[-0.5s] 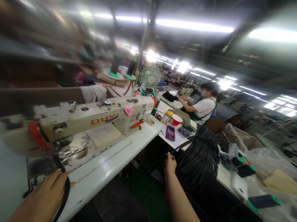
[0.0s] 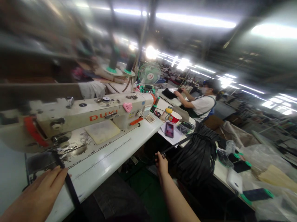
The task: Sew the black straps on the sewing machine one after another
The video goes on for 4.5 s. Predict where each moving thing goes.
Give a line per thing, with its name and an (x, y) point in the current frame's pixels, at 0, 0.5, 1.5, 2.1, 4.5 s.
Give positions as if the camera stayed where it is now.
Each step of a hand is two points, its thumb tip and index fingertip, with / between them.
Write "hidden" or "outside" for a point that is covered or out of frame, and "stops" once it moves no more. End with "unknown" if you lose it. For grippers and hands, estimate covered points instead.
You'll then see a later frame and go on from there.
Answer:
black strap: (174, 146) (168, 146) (109, 158) (99, 165) (62, 173)
small metal thread snips: (161, 158) (157, 153) hidden hidden (75, 176)
right hand: (157, 151)/(155, 155) (153, 147)/(149, 152) (109, 174)/(108, 166) (101, 179)/(99, 171) (72, 179)/(67, 168)

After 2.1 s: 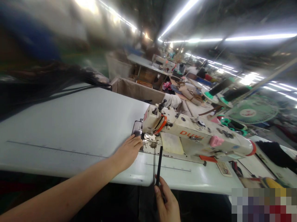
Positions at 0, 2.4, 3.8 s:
black strap: (142, 136) hidden (96, 133)
black strap: (159, 171) (141, 154) (142, 147)
small metal thread snips: hidden (145, 164) (118, 145)
right hand: (156, 187)/(155, 175) (143, 165)/(143, 153) (120, 140)/(115, 150)

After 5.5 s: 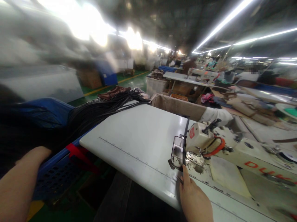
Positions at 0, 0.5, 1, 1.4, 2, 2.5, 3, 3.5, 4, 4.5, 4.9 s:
black strap: (184, 154) (184, 158) (185, 165) (183, 170) (184, 156) (184, 151) (183, 149) (183, 150) (179, 142) (176, 135) (174, 130)
small metal thread snips: hidden hidden hidden (193, 184) (198, 189) (197, 190) stops
right hand: (183, 180)/(183, 167) (185, 183)/(183, 167) (184, 186)/(184, 169) (189, 183)/(190, 172) (199, 190)/(196, 177) (199, 189)/(195, 178) (200, 192)/(195, 179) (200, 192)/(195, 179) (201, 194)/(196, 181) stops

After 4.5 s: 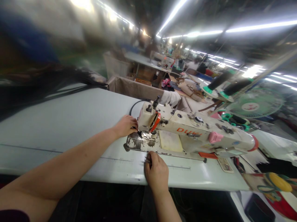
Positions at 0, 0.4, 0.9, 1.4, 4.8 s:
black strap: (131, 117) (129, 112) (121, 122) (128, 131) hidden
right hand: (152, 162)/(148, 153) (152, 162)/(148, 153) (151, 162)/(148, 154) (154, 162)/(151, 156) outside

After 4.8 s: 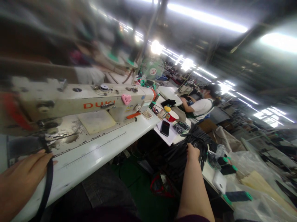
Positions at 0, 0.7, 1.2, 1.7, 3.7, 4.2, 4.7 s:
black strap: hidden hidden (65, 173) (46, 146) (38, 129) hidden hidden
black strap: hidden (172, 143) (161, 134) (119, 138) (53, 165) (50, 160) (49, 159)
small metal thread snips: hidden (159, 153) (155, 142) (123, 154) (69, 173) (65, 167) (63, 166)
right hand: (186, 141)/(187, 143) (161, 142)/(157, 147) (148, 138)/(150, 139) (112, 157)/(116, 151) (63, 176)/(57, 162) (58, 171)/(52, 160) (58, 169)/(50, 158)

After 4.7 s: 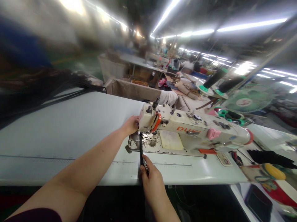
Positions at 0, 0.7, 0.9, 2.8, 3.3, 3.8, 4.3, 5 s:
black strap: hidden (121, 116) (111, 123) outside hidden hidden hidden hidden
black strap: (141, 154) (141, 146) (140, 144) (141, 134) (141, 134) (141, 134) (141, 138) (142, 151)
small metal thread snips: (145, 165) (144, 161) (130, 154) hidden hidden hidden hidden hidden
right hand: (143, 166)/(141, 154) (141, 160)/(138, 160) (131, 154)/(127, 157) (142, 156)/(141, 146) (142, 156)/(141, 146) (142, 156)/(141, 146) (142, 159)/(141, 146) (146, 157)/(148, 149)

